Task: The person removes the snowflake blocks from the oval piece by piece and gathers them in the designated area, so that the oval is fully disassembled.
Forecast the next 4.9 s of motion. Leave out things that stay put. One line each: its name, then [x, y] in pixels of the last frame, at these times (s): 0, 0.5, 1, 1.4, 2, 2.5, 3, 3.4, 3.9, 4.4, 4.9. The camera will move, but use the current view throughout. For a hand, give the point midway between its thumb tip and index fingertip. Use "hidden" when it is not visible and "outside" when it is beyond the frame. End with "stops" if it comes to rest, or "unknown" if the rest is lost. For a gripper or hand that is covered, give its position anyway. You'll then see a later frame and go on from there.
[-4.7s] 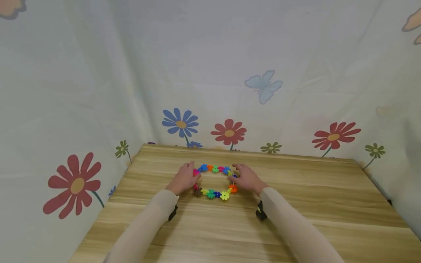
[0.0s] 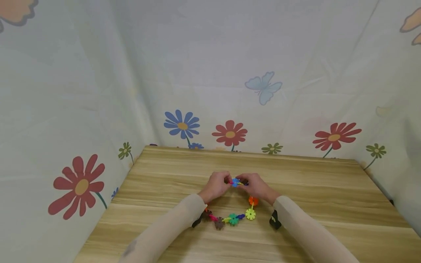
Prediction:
multicolored snowflake block chain: [228, 202] [227, 202] [227, 201] [225, 200] [222, 197] [220, 196] [224, 198] [226, 202] [233, 205] [233, 209] [233, 209]
yellow snowflake block: [251, 214] [248, 213] [251, 210] [248, 207] [244, 202] [242, 199] [247, 192] [245, 183] [240, 177] [234, 177] [233, 177]
yellow snowflake block: [252, 207] [250, 206] [252, 203] [249, 200] hidden hidden [245, 185] [242, 180] [236, 176] [228, 177] [227, 176]
orange snowflake block: [253, 201] [252, 200] [252, 198] [247, 196] [244, 189] [242, 186] [241, 180] [237, 177] [231, 175] [224, 176] [222, 175]
white snowflake block: hidden hidden hidden [244, 186] [240, 183] [238, 181] [236, 177] [231, 177] [225, 176] hidden hidden
left hand: [227, 182] [225, 181] [224, 181] [221, 179] [216, 176] [213, 176] [213, 176] [217, 176] [222, 174] [225, 177] [225, 177]
right hand: [231, 181] [233, 182] [234, 183] [235, 183] [236, 186] [237, 187] [238, 181] [237, 178] [235, 173] [231, 173] [230, 174]

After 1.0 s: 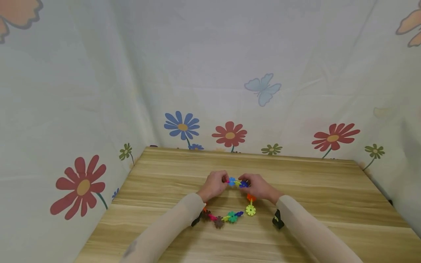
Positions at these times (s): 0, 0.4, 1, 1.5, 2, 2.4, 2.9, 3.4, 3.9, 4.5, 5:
multicolored snowflake block chain: [227, 202] [225, 200] [222, 197] [220, 196] [223, 198] [226, 202] [233, 205] [233, 209] stops
yellow snowflake block: [251, 210] [248, 207] [243, 202] [242, 199] [246, 192] [244, 184] [240, 177] [234, 178] [233, 177] [232, 179] [245, 174]
yellow snowflake block: [251, 203] [248, 201] hidden hidden [244, 185] [241, 180] [235, 177] [228, 178] stops
orange snowflake block: [251, 198] [247, 196] [244, 190] [242, 187] [241, 180] [237, 177] [230, 175] [223, 176] stops
white snowflake block: hidden [244, 186] [240, 184] [237, 182] [236, 177] [231, 177] [224, 177] hidden hidden hidden hidden
left hand: [224, 181] [220, 179] [216, 176] [213, 176] [213, 176] [217, 177] [222, 175] [225, 177] stops
right hand: [234, 184] [235, 184] [236, 187] [236, 187] [238, 181] [237, 179] [234, 174] [230, 174] stops

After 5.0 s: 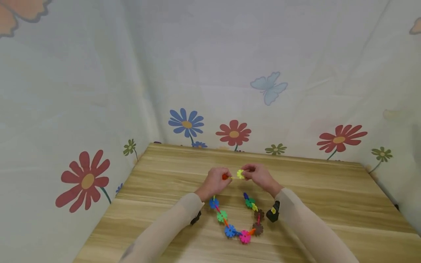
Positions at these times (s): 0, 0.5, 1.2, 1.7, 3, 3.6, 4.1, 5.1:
yellow snowflake block: [249, 173] [261, 169] [288, 173] [292, 177] stops
yellow snowflake block: [230, 178] [225, 177] [226, 179] [228, 180] [234, 182] [238, 183] [240, 182] [245, 179]
orange snowflake block: [225, 176] [220, 176] [220, 177] [223, 180] [228, 183] [233, 183] [234, 181] [239, 179]

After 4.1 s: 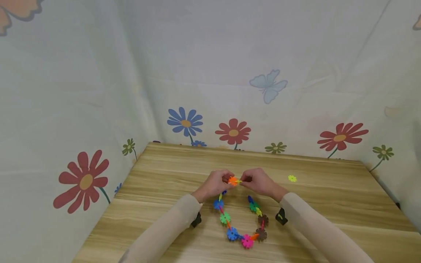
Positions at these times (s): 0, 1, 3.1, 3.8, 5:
multicolored snowflake block chain: [241, 215] [243, 213] [229, 211] [229, 214] [235, 217]
yellow snowflake block: [239, 181] [244, 178] [261, 179] [283, 175] [278, 175]
orange snowflake block: [233, 180] [239, 178] [222, 179] [225, 183] [235, 185]
left hand: [230, 180] [231, 181] [218, 180] [219, 185] [228, 187]
right hand: [236, 183] [241, 180] [256, 178] [279, 171] [274, 173]

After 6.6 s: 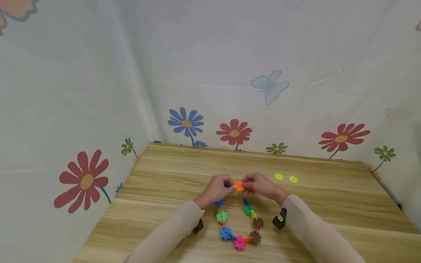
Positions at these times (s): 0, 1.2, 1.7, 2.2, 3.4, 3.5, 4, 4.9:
orange snowflake block: [239, 186] [272, 175] [292, 175] [304, 177] [307, 182] stops
right hand: [236, 184] [267, 172] [287, 172] [301, 175] [303, 179] [301, 178] [277, 174] [239, 183]

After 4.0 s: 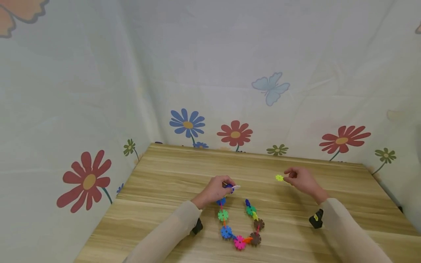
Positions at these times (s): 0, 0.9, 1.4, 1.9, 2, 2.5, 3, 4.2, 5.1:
white snowflake block: [236, 187] [239, 186] [240, 187] [240, 185] [241, 184] [244, 182] [250, 178] [292, 181] [313, 193]
right hand: [278, 175] [240, 184] [236, 187] [236, 184] [237, 184] [241, 182] [247, 177] [287, 180] [307, 190]

